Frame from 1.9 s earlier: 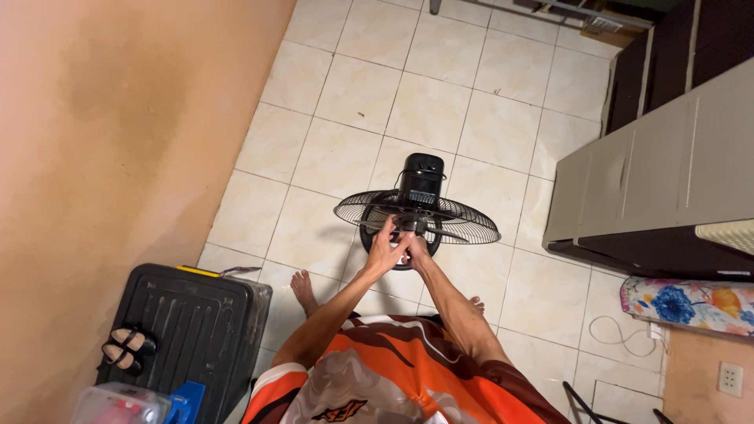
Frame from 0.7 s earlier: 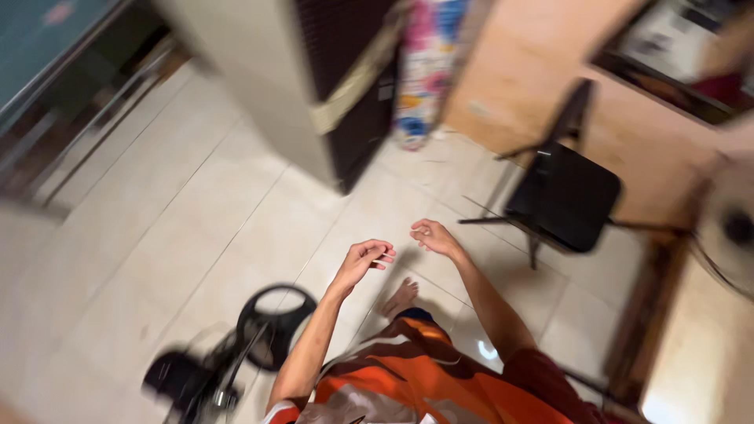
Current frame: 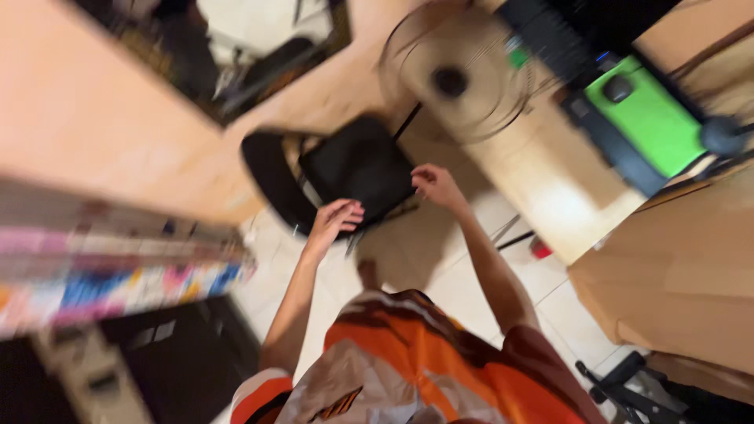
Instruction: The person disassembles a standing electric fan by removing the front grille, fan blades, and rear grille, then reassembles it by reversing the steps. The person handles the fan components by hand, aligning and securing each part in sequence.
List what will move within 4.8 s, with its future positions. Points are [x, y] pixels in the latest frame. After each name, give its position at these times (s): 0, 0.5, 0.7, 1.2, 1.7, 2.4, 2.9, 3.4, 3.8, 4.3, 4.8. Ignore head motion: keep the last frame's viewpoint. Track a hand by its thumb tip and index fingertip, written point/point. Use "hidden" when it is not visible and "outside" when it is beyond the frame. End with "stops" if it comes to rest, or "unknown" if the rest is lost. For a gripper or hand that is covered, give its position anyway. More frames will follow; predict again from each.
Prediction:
black wire front fan grille: [452, 78] [452, 78] [454, 67] [459, 87] [358, 133] [277, 373] outside outside outside outside outside
left hand: [352, 205]/[360, 204] [421, 129]/[409, 131] [425, 119]/[417, 120] [424, 140]/[418, 137] [392, 236]/[375, 235] outside outside outside outside outside outside
right hand: [416, 180]/[414, 175] [540, 76]/[550, 63] [538, 58]/[552, 39] [529, 66]/[528, 64] [433, 66]/[418, 67] [315, 298]/[312, 307] outside outside outside outside outside

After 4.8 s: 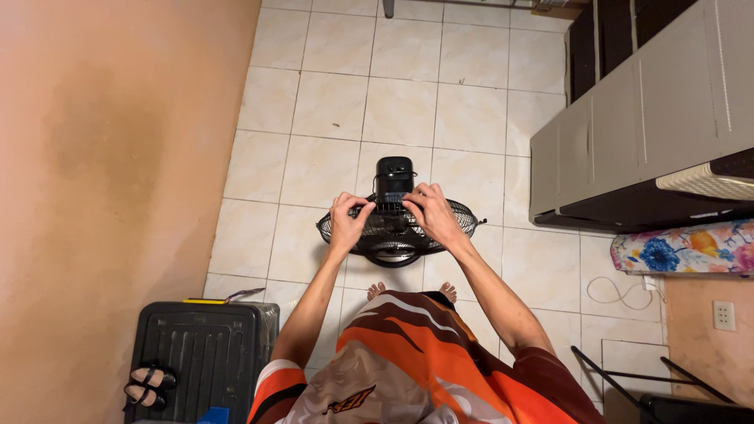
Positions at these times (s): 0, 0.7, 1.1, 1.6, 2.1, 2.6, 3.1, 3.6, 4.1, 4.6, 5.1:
black wire front fan grille: [397, 234] [394, 229] [393, 230] [390, 234] [389, 232] [387, 230] [387, 230] [386, 230] [395, 237] [439, 233] [445, 236]
left hand: [373, 204]/[367, 204] [370, 212]/[364, 211] [369, 212]/[363, 209] [367, 218]/[363, 213] [364, 219]/[362, 213] [373, 222]/[372, 211] [383, 219]/[385, 211] [379, 216]/[378, 209] [321, 217]/[325, 222] [358, 231]/[359, 230] [357, 230]/[356, 226]
right hand: [405, 204]/[405, 198] [403, 210]/[403, 204] [403, 215]/[403, 207] [401, 219]/[402, 212] [399, 219]/[403, 212] [399, 217]/[402, 209] [398, 219]/[397, 212] [397, 219]/[398, 212] [386, 222]/[389, 206] [377, 235]/[378, 230] [386, 236]/[379, 230]

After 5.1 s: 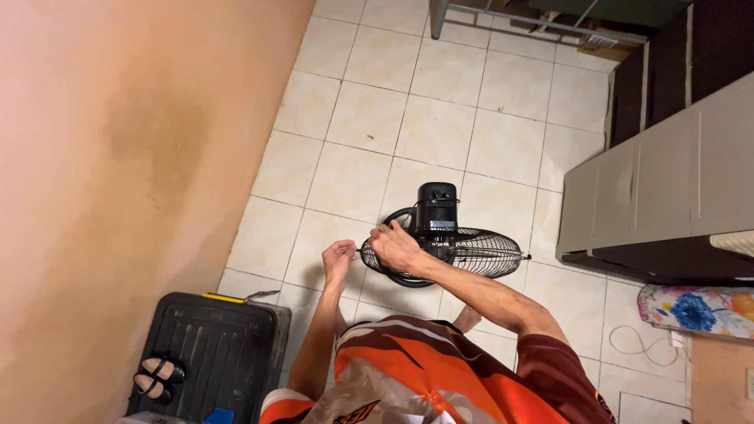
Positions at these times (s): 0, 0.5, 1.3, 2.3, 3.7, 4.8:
black wire front fan grille: [441, 260] [440, 261] [439, 262] [466, 271] [435, 269] [426, 260]
left hand: [355, 244]/[355, 240] [356, 241]/[356, 244] [351, 239]/[360, 242] [440, 289]/[470, 248] [439, 276]/[464, 242] [430, 320]/[428, 324]
right hand: [383, 254]/[377, 247] [380, 252]/[376, 246] [373, 250]/[369, 244] [481, 237]/[479, 232] [469, 252]/[468, 239] [497, 252]/[480, 244]

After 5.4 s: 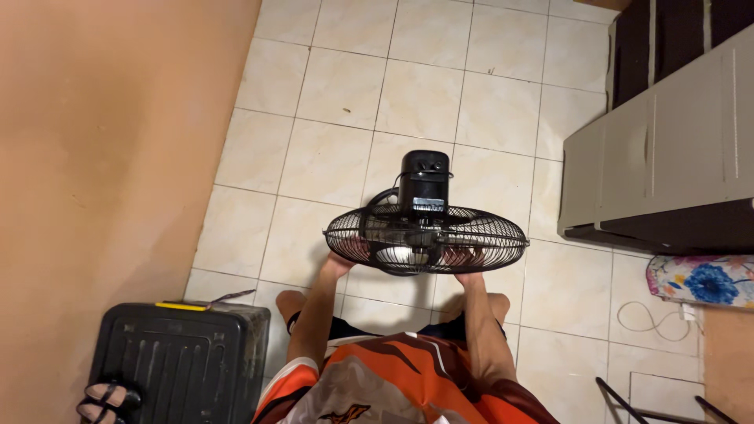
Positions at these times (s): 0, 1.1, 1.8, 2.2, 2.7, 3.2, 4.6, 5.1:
black wire front fan grille: [424, 251] [415, 253] [412, 254] [405, 255] [362, 273] [362, 273] [362, 273] [221, 175]
left hand: [355, 230]/[367, 225] [346, 224]/[366, 224] [343, 230]/[359, 226] [323, 220]/[341, 217] [285, 284]/[297, 279] [344, 308]/[347, 306] [277, 227]/[278, 224] [272, 183]/[276, 169]
right hand: [480, 232]/[458, 229] [472, 233]/[452, 233] [473, 236]/[456, 233] [474, 232]/[455, 230] [539, 253]/[529, 253] [500, 312]/[492, 313] [383, 251]/[383, 251] [260, 201]/[260, 195]

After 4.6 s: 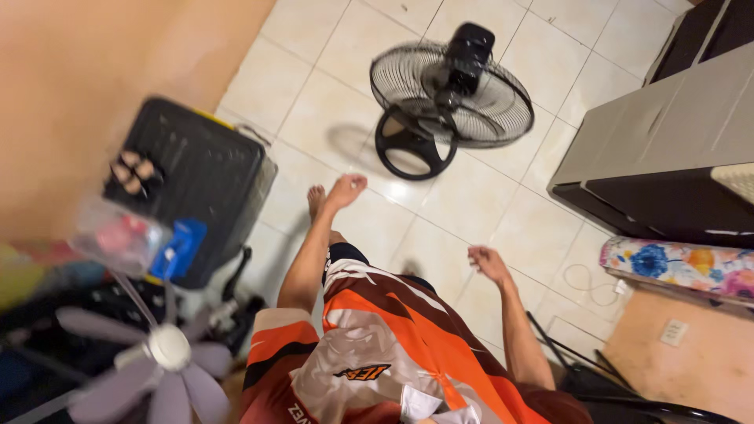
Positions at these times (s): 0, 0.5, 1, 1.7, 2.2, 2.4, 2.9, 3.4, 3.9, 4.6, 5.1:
black wire front fan grille: [449, 106] [464, 166] [457, 176] [457, 163] [446, 157] [447, 160] [450, 167] [414, 161] [414, 150] [406, 147] [432, 136]
left hand: [370, 179]/[369, 176] [380, 132]/[388, 118] [381, 151]/[375, 149] [380, 152]/[368, 149] [366, 160]/[359, 163] [365, 155]/[358, 161] [373, 177]/[369, 142] [429, 192]/[463, 150] [452, 176]/[490, 152] [446, 174]/[481, 152] [459, 223]/[466, 217]
right hand: [467, 246]/[463, 245] [376, 150]/[379, 144] [388, 143]/[392, 139] [388, 145]/[389, 139] [376, 153]/[376, 150] [374, 150]/[376, 148] [378, 145]/[379, 140] [489, 155]/[491, 152] [498, 167]/[493, 172] [499, 173]/[497, 161] [528, 163]/[511, 161]

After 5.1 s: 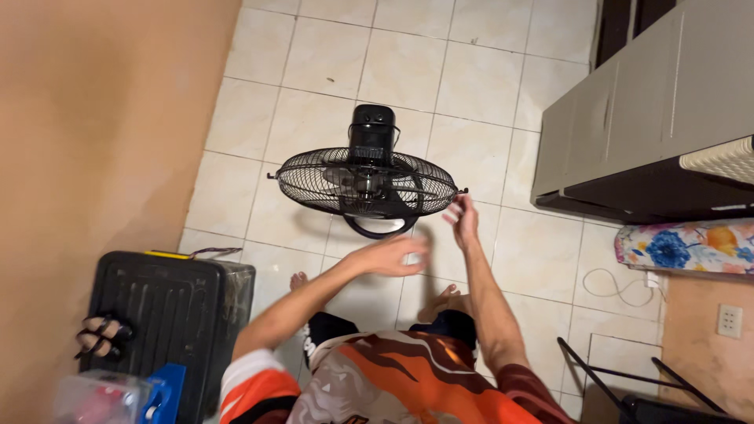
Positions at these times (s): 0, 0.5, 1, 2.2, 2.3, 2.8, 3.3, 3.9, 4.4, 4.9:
black wire front fan grille: [366, 193] [390, 191] [380, 197] [383, 204] [382, 219] [470, 309] [674, 379] outside outside outside
left hand: [415, 269]/[421, 261] [317, 196]/[329, 195] [325, 183]/[341, 183] [313, 196]/[327, 191] [322, 196]/[336, 196] [400, 216]/[415, 219] [596, 229]/[620, 231] outside outside outside
right hand: [468, 190]/[453, 191] [448, 191]/[430, 199] [430, 196]/[422, 200] [429, 199]/[418, 209] [431, 202]/[420, 210] [515, 299]/[492, 288] outside outside outside outside

